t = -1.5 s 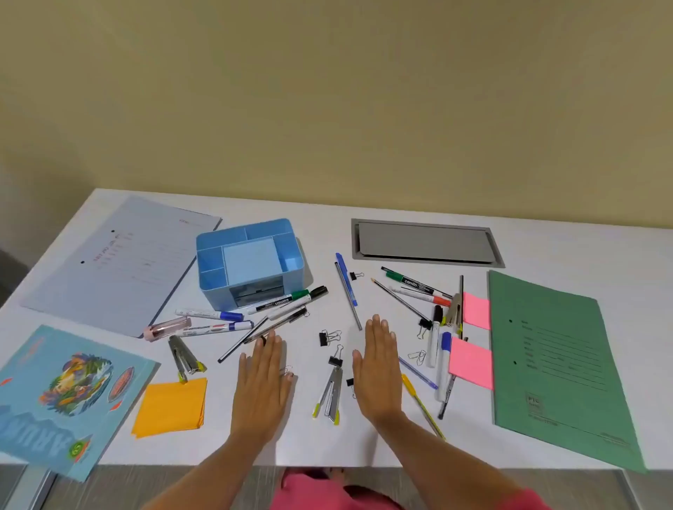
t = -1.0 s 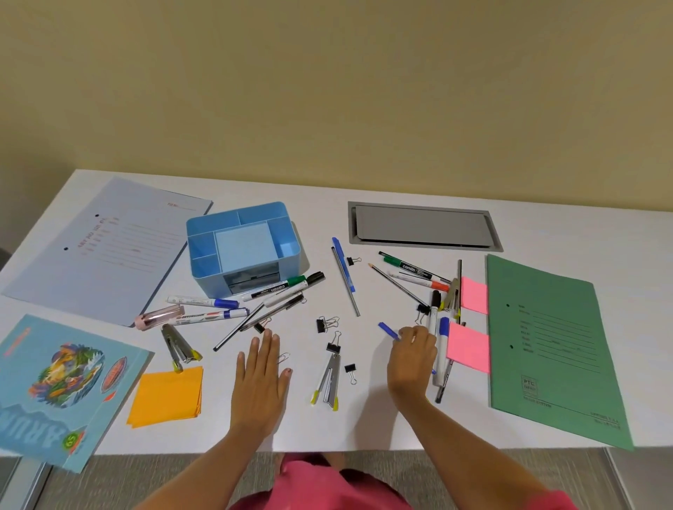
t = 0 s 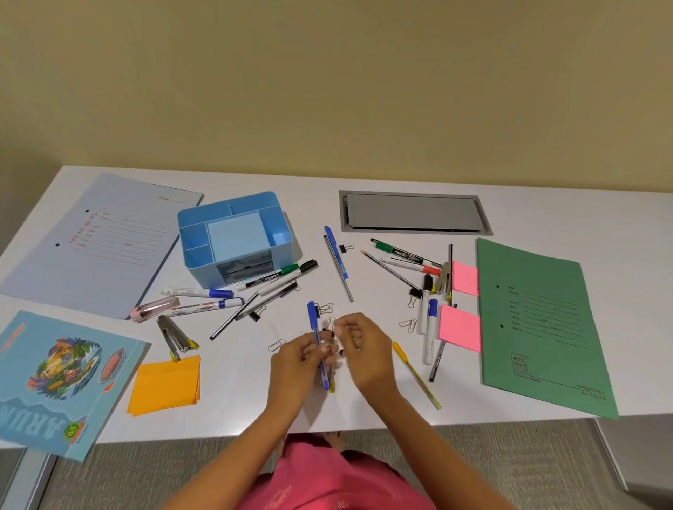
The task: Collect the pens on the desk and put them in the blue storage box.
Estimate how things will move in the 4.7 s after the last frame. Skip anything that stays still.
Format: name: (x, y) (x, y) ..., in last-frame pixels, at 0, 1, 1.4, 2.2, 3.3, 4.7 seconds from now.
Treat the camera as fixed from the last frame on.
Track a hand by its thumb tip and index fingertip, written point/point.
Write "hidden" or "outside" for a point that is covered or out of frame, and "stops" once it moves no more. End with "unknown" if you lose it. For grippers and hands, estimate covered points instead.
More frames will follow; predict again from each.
blue-capped ballpoint pen: (319, 345) (330, 353) (334, 354) (293, 330) (285, 322) (233, 356)
yellow pen: (415, 373) (365, 342) (336, 342) (295, 323) (288, 316) (233, 347)
solid blue pen: (335, 251) (335, 251) (335, 251) (338, 253) (290, 299) (233, 339)
black pen: (268, 300) (268, 300) (268, 300) (268, 300) (268, 300) (301, 291)
left hand: (323, 345)/(331, 335) (338, 354)/(343, 346) (342, 351)/(348, 349) (301, 326)/(306, 324) (293, 319)/(298, 315) (245, 351)/(249, 345)
right hand: (343, 330)/(337, 327) (363, 344)/(365, 347) (348, 342)/(345, 345) (345, 280)/(355, 281) (313, 335)/(315, 338) (313, 288)/(309, 285)

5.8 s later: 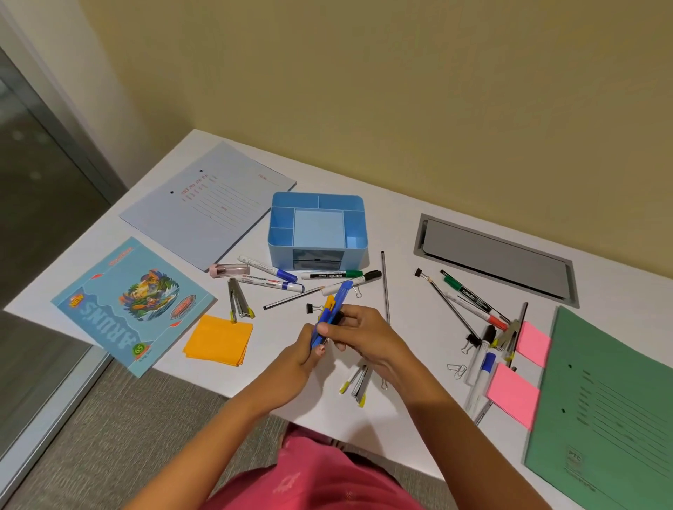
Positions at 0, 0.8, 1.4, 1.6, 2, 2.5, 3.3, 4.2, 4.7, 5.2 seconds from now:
blue-capped ballpoint pen: (321, 331) (297, 279) hidden hidden hidden (292, 238) stops
yellow pen: (326, 311) (305, 264) (282, 223) (283, 223) (271, 238) (281, 239) stops
solid blue pen: (335, 308) (315, 253) (280, 207) (282, 209) (283, 228) (271, 226) stops
black pen: (335, 320) (318, 264) (288, 219) (289, 224) stops
yellow-tipped stapler: (357, 382) (357, 382) (357, 382) (357, 382) (357, 382) (357, 382) (352, 377) (339, 360) (358, 365) (370, 361)
left hand: (326, 342)/(330, 336) (301, 286)/(293, 265) (274, 252)/(261, 228) (278, 248)/(265, 224) (281, 250)/(266, 223) (268, 273)/(266, 250) (307, 346)/(321, 334) (337, 360)/(348, 356) (357, 364)/(365, 360) (367, 357)/(379, 356)
right hand: (317, 328)/(318, 319) (294, 273)/(298, 264) (282, 225)/(280, 219) (279, 231)/(280, 225) (279, 240)/(282, 224) (330, 247)/(332, 239) (369, 399)/(360, 375) (460, 344)/(460, 339) (493, 340)/(519, 347) (512, 339)/(531, 339)

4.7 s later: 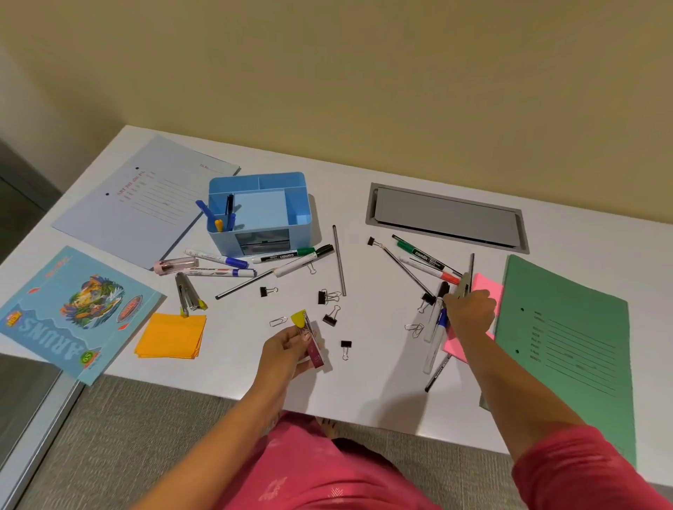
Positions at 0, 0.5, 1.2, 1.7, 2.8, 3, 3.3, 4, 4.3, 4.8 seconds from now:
yellow-tipped stapler: (308, 338) (317, 332) (295, 322) (242, 318) (127, 318) (153, 309) (174, 307) (227, 276) (246, 271) (257, 275)
yellow-tipped stapler: (463, 288) (463, 293) (309, 321) (255, 316) (143, 312) (167, 305) (187, 306) (239, 276) (257, 272) (267, 275)
yellow-tipped stapler: (189, 293) (189, 293) (189, 293) (189, 293) (201, 287) (192, 300) (206, 310) (255, 280) (272, 270) (280, 279)
left hand: (308, 337)/(316, 332) (316, 329)/(327, 326) (300, 308)/(313, 315) (252, 311)/(260, 315) (135, 314)/(144, 305) (162, 304)/(172, 299) (185, 302)/(194, 291) (241, 278)/(248, 264) (262, 275)/(265, 262) (269, 280)/(270, 271)
right hand: (447, 295)/(473, 299) (460, 292)/(479, 289) (310, 293)/(310, 284) (265, 270)/(257, 282) (180, 282)/(196, 267) (170, 288)/(179, 278) (182, 280)/(197, 275) (235, 250)/(248, 244) (258, 238)/(268, 236) (255, 245)/(272, 249)

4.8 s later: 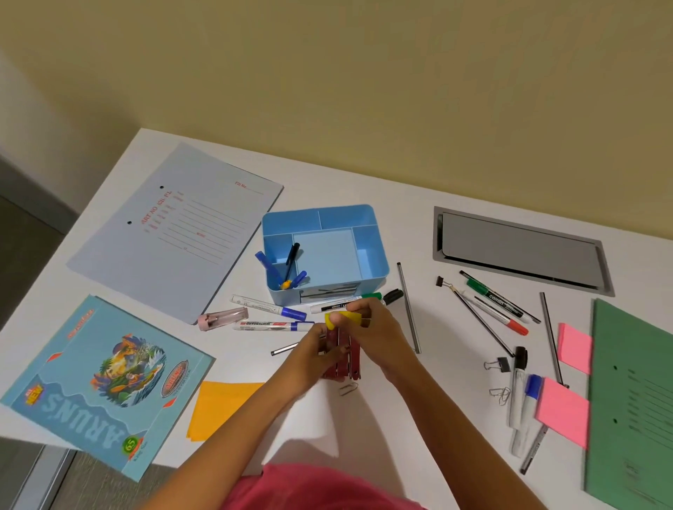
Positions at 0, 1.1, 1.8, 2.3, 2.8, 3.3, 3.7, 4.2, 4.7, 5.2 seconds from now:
yellow-tipped stapler: (331, 345) hidden (394, 227) hidden hidden hidden hidden hidden hidden hidden
yellow-tipped stapler: (343, 345) hidden (394, 239) hidden hidden hidden hidden hidden hidden hidden
yellow-tipped stapler: (354, 345) (345, 318) (394, 251) (371, 243) (365, 246) (369, 250) (368, 247) (370, 253) stops
left hand: (342, 346)/(343, 335) (347, 330)/(347, 340) (339, 288)/(351, 285) (339, 247)/(344, 244) (329, 239)/(340, 239) (331, 240)/(343, 238) (330, 244)/(343, 240) (327, 261)/(348, 265) (323, 264)/(344, 270) (321, 266)/(344, 271)
right hand: (331, 311)/(345, 309) (322, 304)/(344, 305) (395, 212)/(412, 220) (356, 227)/(382, 233) (356, 233)/(374, 235) (360, 239)/(372, 239) (357, 238)/(370, 236) (373, 246)/(372, 239) (373, 242)/(372, 235) (369, 241)/(362, 234)

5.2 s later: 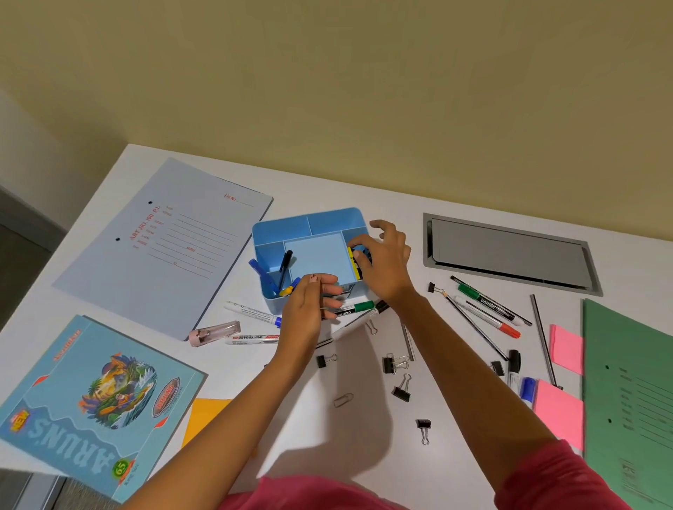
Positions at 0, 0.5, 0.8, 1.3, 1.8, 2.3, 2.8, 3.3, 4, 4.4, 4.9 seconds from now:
black-capped white marker: (365, 314) (365, 314) (365, 314) (365, 314) (365, 314) (365, 314) (361, 327) (326, 347) (275, 337) (306, 350) (249, 349)
green-capped marker: (347, 310) (347, 310) (347, 310) (347, 310) (347, 310) (347, 310) (347, 310) (347, 310) (348, 322) (326, 365) (262, 350)
left hand: (311, 278)/(334, 282) (315, 278)/(338, 281) (310, 278)/(335, 281) (310, 279)/(335, 283) (311, 280)/(336, 283) (311, 297)/(334, 305) (314, 328)/(329, 325) (319, 355)/(332, 353) (287, 347)/(292, 337) (310, 362)/(318, 340) (262, 357)/(268, 345)
right hand: (359, 250)/(352, 243) (359, 250)/(357, 239) (367, 256)/(367, 246) (369, 255)/(366, 248) (360, 234)/(365, 230) (414, 297)/(404, 285) (373, 335)/(373, 320) (346, 325)/(339, 314) (370, 329)/(363, 319) (331, 351)/(334, 347) (310, 335)/(306, 320)

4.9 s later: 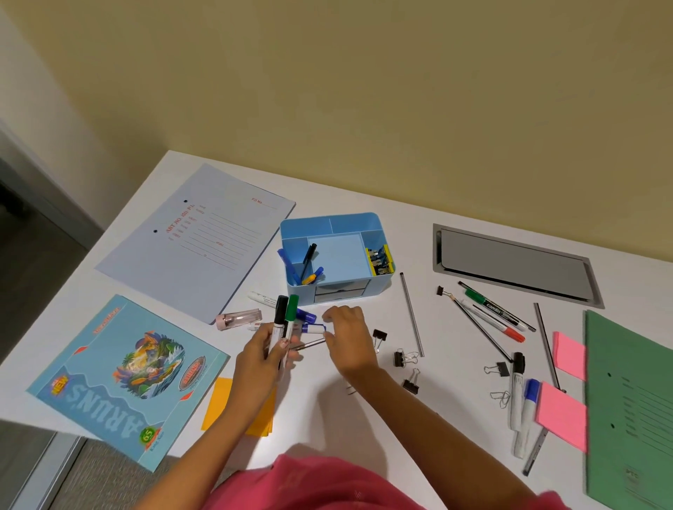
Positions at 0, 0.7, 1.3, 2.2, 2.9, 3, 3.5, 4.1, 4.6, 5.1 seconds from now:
black-capped white marker: (277, 325) (276, 324) (296, 328) (266, 332) (416, 356) (424, 359) (430, 376) (464, 400) (460, 393) (457, 383)
green-capped marker: (289, 324) (289, 325) (307, 325) (277, 331) (426, 357) (440, 346) (447, 361) (479, 380) (474, 373) (471, 365)
white marker with blue clip: (294, 328) (320, 335) (311, 341) (281, 352) (411, 377) (433, 382) (438, 393) (472, 411) (471, 400) (468, 393)
blue-capped white marker: (283, 307) (283, 307) (283, 307) (328, 330) (411, 378) (411, 377) (413, 395) (446, 412) (448, 403) (447, 399)
blue-capped white marker: (527, 417) (527, 417) (527, 417) (527, 417) (527, 417) (527, 417) (534, 411) (522, 398) (435, 404) (435, 399)
black-capped white marker: (517, 391) (517, 391) (517, 391) (517, 391) (517, 391) (517, 391) (517, 391) (517, 391) (517, 391) (529, 375)
left hand: (284, 338)/(290, 327) (281, 335)/(289, 325) (311, 342)/(306, 322) (284, 340)/(277, 333) (432, 372)/(417, 357) (434, 377)/(422, 360) (436, 387)/(428, 373) (469, 388)/(458, 388) (461, 394)/(461, 394) (461, 381)/(459, 380)
right hand: (326, 325)/(323, 311) (343, 333)/(348, 334) (322, 318)/(320, 325) (344, 329)/(340, 326) (432, 343)/(434, 337) (447, 344)/(446, 340) (524, 406)/(544, 418) (510, 384)/(524, 411) (498, 391)/(495, 389) (524, 384)/(532, 397)

